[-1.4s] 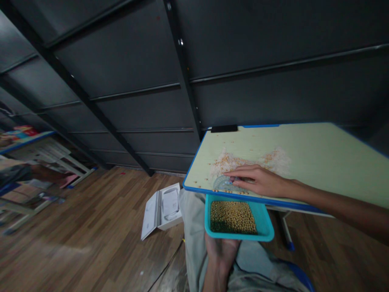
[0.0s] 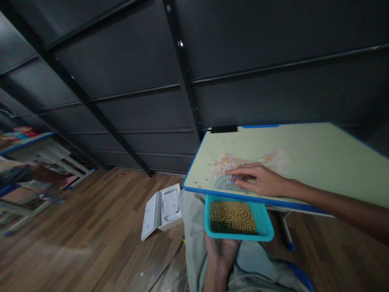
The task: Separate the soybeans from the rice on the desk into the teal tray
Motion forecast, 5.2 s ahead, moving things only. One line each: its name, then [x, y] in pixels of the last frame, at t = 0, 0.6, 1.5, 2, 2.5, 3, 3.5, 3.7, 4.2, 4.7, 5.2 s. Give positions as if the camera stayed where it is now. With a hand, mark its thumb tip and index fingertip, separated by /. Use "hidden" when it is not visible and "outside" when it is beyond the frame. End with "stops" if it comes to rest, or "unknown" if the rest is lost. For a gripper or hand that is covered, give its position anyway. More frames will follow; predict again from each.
clear plastic protractor: [230, 183] [231, 173] [239, 183] [238, 185] [237, 167] [235, 168] [232, 175] [232, 177] [232, 180] [231, 176] [230, 182]
right hand: [235, 183]/[225, 175] [237, 174]/[225, 168] [248, 182]/[241, 177] [247, 184]/[237, 180] [242, 166]/[232, 161] [239, 167]/[228, 162] [237, 173]/[225, 169] [236, 176]/[224, 171] [236, 178]/[223, 173] [236, 176]/[223, 170] [235, 181]/[223, 176]

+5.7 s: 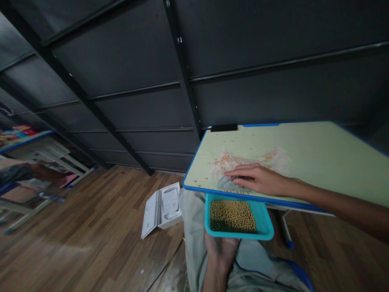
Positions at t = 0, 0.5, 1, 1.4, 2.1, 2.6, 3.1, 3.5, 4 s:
clear plastic protractor: [230, 184] [230, 184] [230, 184] [230, 183] [235, 166] [233, 170] [231, 177] [230, 181] [230, 187]
right hand: [235, 182]/[222, 176] [234, 183]/[222, 176] [234, 183]/[222, 177] [234, 182]/[222, 176] [239, 165]/[229, 159] [237, 170]/[226, 165] [235, 176]/[224, 172] [235, 179]/[223, 176] [235, 186]/[222, 181]

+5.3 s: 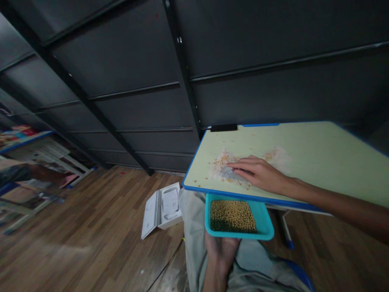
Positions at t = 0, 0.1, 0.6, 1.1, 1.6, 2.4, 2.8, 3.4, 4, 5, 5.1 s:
clear plastic protractor: [232, 173] [232, 174] [230, 181] [230, 184] [230, 184] [230, 184] [230, 184] [231, 185] [236, 166] [251, 146] [249, 149]
right hand: [236, 173]/[224, 167] [235, 174]/[224, 168] [235, 180]/[224, 176] [235, 182]/[223, 177] [235, 183]/[223, 177] [235, 184]/[222, 179] [235, 182]/[223, 177] [235, 183]/[223, 178] [240, 165]/[231, 161] [253, 145]/[248, 140] [252, 147]/[247, 143]

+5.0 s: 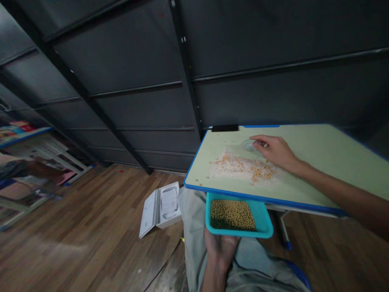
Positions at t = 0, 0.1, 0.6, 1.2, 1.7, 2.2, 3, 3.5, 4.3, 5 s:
clear plastic protractor: [252, 146] [250, 149] [243, 155] [240, 160] [237, 168] [235, 172] [235, 178] [235, 182] stops
right hand: [254, 144]/[249, 140] [253, 147]/[248, 143] [247, 154]/[241, 150] [243, 159]/[235, 156] [240, 167]/[229, 161] [238, 171]/[228, 166] [238, 177]/[227, 173] [237, 180]/[226, 176] stops

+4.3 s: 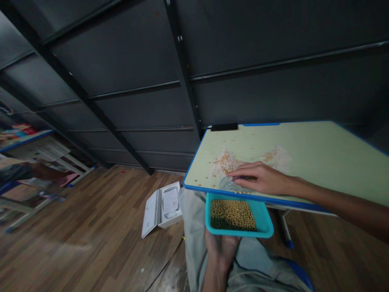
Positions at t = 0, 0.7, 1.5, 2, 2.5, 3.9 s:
clear plastic protractor: [233, 183] [233, 184] [232, 179] [229, 179] [227, 180] [225, 174]
right hand: [236, 182]/[225, 178] [237, 183]/[225, 179] [236, 178]/[225, 174] [237, 182]/[223, 175] [236, 182]/[223, 175] [232, 176]/[221, 169]

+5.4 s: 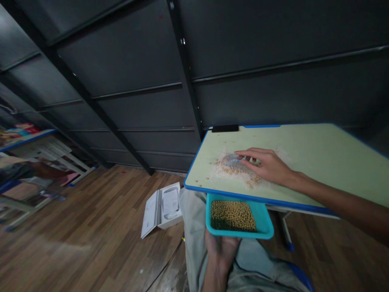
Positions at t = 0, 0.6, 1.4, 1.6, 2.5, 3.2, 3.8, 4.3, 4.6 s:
clear plastic protractor: [236, 161] [238, 161] [234, 167] [233, 170] [229, 181] [228, 183] [228, 184] [229, 176] [231, 170]
right hand: [243, 161]/[234, 155] [241, 160]/[235, 156] [239, 167]/[231, 162] [238, 169]/[230, 164] [235, 181]/[225, 175] [235, 183]/[224, 176] [234, 184]/[224, 177] [237, 177]/[227, 173] [238, 170]/[230, 166]

